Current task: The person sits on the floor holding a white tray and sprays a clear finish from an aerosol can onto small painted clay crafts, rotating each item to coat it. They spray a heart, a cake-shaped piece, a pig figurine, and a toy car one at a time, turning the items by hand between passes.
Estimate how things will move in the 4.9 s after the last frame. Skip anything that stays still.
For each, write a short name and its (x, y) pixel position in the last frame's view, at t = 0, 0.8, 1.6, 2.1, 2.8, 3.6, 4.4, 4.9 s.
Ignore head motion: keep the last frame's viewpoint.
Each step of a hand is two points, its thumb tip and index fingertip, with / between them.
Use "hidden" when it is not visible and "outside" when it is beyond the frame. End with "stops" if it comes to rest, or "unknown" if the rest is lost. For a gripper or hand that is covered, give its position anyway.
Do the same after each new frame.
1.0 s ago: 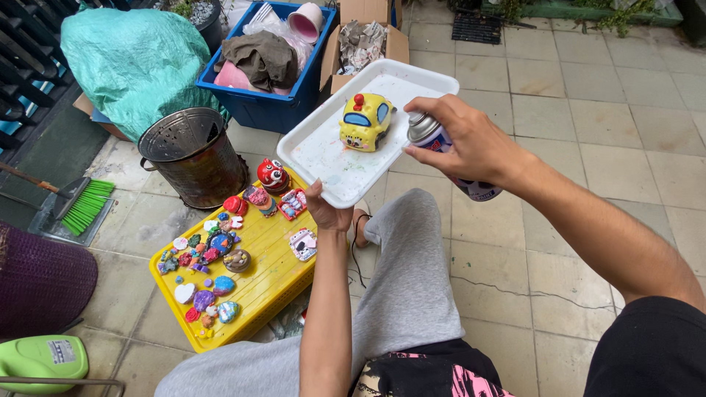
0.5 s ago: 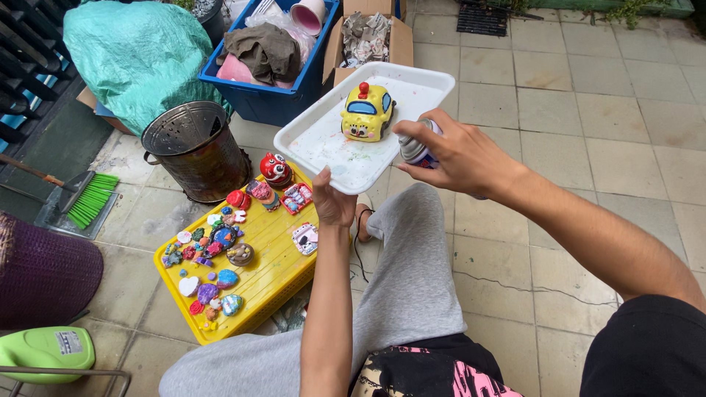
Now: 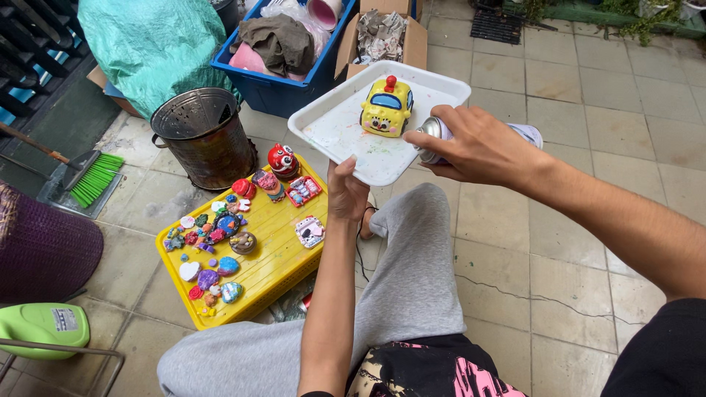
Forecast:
white plastic tray: (379, 120) (375, 106) (379, 109) (374, 123) (394, 159) (387, 155) (384, 167) (373, 187)
yellow clay toy car: (386, 107) (388, 90) (387, 94) (383, 114) (399, 153) (390, 148) (389, 164) (377, 186)
aerosol spray can: (477, 141) (470, 103) (456, 96) (455, 138) (477, 191) (461, 197) (454, 191) (432, 194)
left hand: (350, 162)/(349, 132) (366, 132)/(358, 104) (377, 144)/(363, 111) (356, 167)/(362, 137) (349, 195)/(361, 170) (340, 188)/(352, 162) (364, 222)/(360, 189) (374, 249)/(363, 217)
right hand: (432, 170)/(405, 138) (423, 140)/(385, 111) (411, 132)/(377, 101) (419, 149)/(411, 107) (441, 181)/(452, 145) (430, 182)/(440, 147) (423, 182)/(430, 144) (396, 193)/(397, 159)

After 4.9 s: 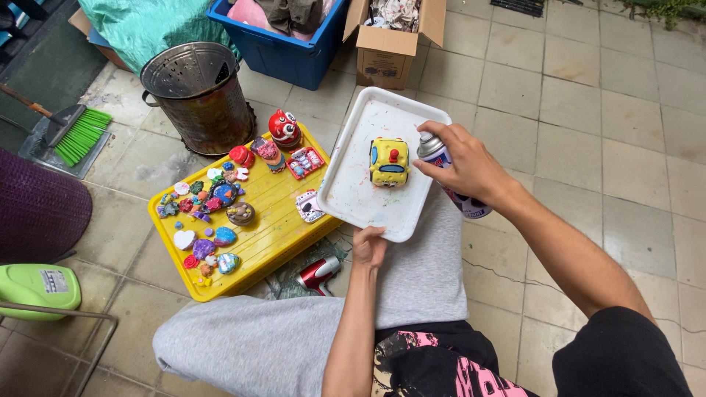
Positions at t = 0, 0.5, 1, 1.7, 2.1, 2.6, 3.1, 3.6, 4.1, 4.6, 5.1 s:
white plastic tray: (384, 163) (363, 181) (353, 193) (345, 203) (342, 204) (340, 202) (338, 206) (334, 208) (339, 212) (343, 215) (334, 212)
yellow clay toy car: (388, 162) (367, 181) (356, 193) (346, 204) (345, 205) (343, 203) (340, 205) (334, 208) (340, 212) (342, 216) (333, 214)
aerosol spray can: (453, 176) (438, 198) (430, 215) (415, 224) (405, 215) (403, 209) (407, 208) (413, 221) (410, 214) (409, 211) (438, 213)
left hand: (381, 229)/(371, 195) (323, 222)/(331, 196) (304, 224)/(316, 200) (289, 227)/(304, 205) (289, 230)/(303, 206) (288, 230)/(302, 206) (280, 230)/(296, 207) (271, 231)/(292, 208) (274, 232)/(293, 208) (275, 231)/(295, 208) (264, 226)/(285, 203)
right hand: (414, 173)/(418, 135) (403, 196)/(399, 161) (397, 210)/(391, 176) (379, 220)/(369, 186) (369, 216)/(361, 181) (365, 210)/(357, 176) (369, 213)/(358, 182) (373, 226)/(358, 193) (372, 219)/(359, 189) (367, 215)/(356, 183) (412, 192)/(401, 177)

